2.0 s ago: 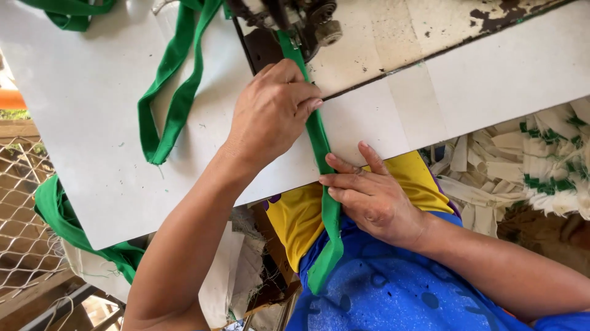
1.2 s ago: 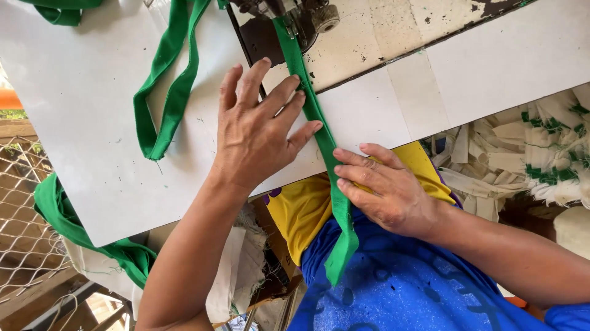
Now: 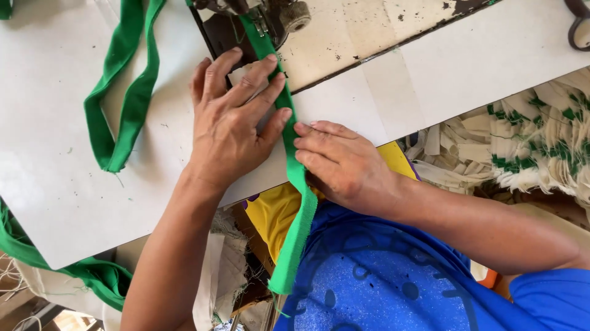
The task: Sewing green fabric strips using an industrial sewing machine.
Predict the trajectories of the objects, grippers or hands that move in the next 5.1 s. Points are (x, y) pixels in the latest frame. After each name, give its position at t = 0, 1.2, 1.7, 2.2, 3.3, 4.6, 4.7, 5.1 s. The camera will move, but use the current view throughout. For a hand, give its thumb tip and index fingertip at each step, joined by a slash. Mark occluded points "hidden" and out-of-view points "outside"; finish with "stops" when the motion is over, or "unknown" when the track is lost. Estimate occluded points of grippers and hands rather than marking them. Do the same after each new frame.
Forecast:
folded green fabric strip: (290, 138) (287, 130) (271, 104) (283, 136) (282, 117) (275, 86) (281, 93) (278, 104)
left hand: (287, 106)/(281, 81) (280, 102)/(278, 91) (261, 69)/(258, 55) (288, 58)/(301, 48) (259, 80)/(259, 68) (297, 137)/(274, 116) (286, 137)/(287, 136) (291, 160)/(281, 162)
right hand: (301, 166)/(295, 155) (289, 127)/(290, 122) (269, 86)/(273, 88) (316, 93)/(313, 116) (285, 104)/(286, 100) (284, 71)/(288, 71) (280, 73)/(289, 70) (299, 169)/(287, 146)

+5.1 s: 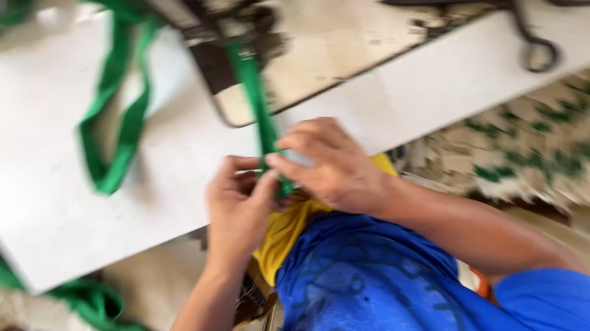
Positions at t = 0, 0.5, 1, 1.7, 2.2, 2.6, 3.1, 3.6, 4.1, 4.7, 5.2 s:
folded green fabric strip: (262, 118) (263, 120) (266, 121) (262, 121) (260, 115) (254, 114) (251, 121) (257, 117) (271, 133) (268, 123) (276, 136)
left hand: (276, 171)/(266, 173) (278, 173)/(272, 179) (272, 171)/(279, 186) (281, 182)/(279, 192) (285, 189)/(281, 191) (283, 189)/(281, 197) (285, 196)/(275, 193) (282, 206)/(283, 194) (260, 103)/(252, 111) (260, 89)/(249, 102) (254, 88)/(255, 112)
right hand: (282, 179)/(271, 157) (299, 155)/(301, 177) (297, 164)/(310, 179) (293, 179)/(303, 186) (298, 186)/(307, 188) (295, 181)/(299, 191) (301, 193)/(290, 204) (285, 175)/(275, 174) (289, 168)/(286, 174) (297, 173)/(296, 178) (290, 182)/(295, 179)

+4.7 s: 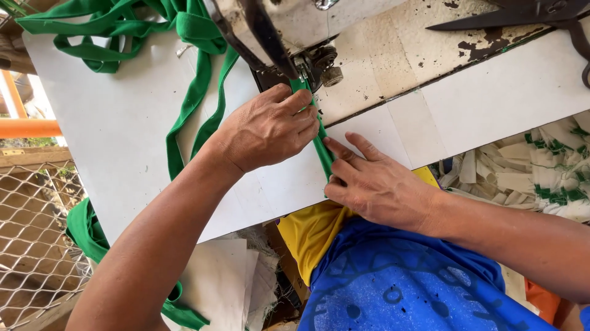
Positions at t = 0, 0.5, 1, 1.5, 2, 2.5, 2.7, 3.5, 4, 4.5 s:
folded green fabric strip: (320, 140) (325, 151) (321, 130) (319, 131) (312, 120) (311, 116) (306, 101) (306, 107) (304, 95) (302, 96)
left hand: (316, 111)/(305, 122) (309, 109)/(309, 129) (321, 134)/(308, 105) (326, 152)/(318, 118) (314, 126)/(302, 109) (318, 131)/(318, 126) (307, 110)/(309, 107) (312, 120)/(311, 118) (311, 108)/(304, 108) (307, 124)/(305, 115)
right hand: (342, 184)/(342, 188) (336, 192)/(340, 190) (343, 198)/(337, 184) (342, 199)/(337, 183) (330, 158)/(326, 157) (327, 159)/(321, 155) (317, 131)/(315, 134) (319, 133)/(314, 130) (317, 114)/(314, 112) (320, 136)/(314, 116)

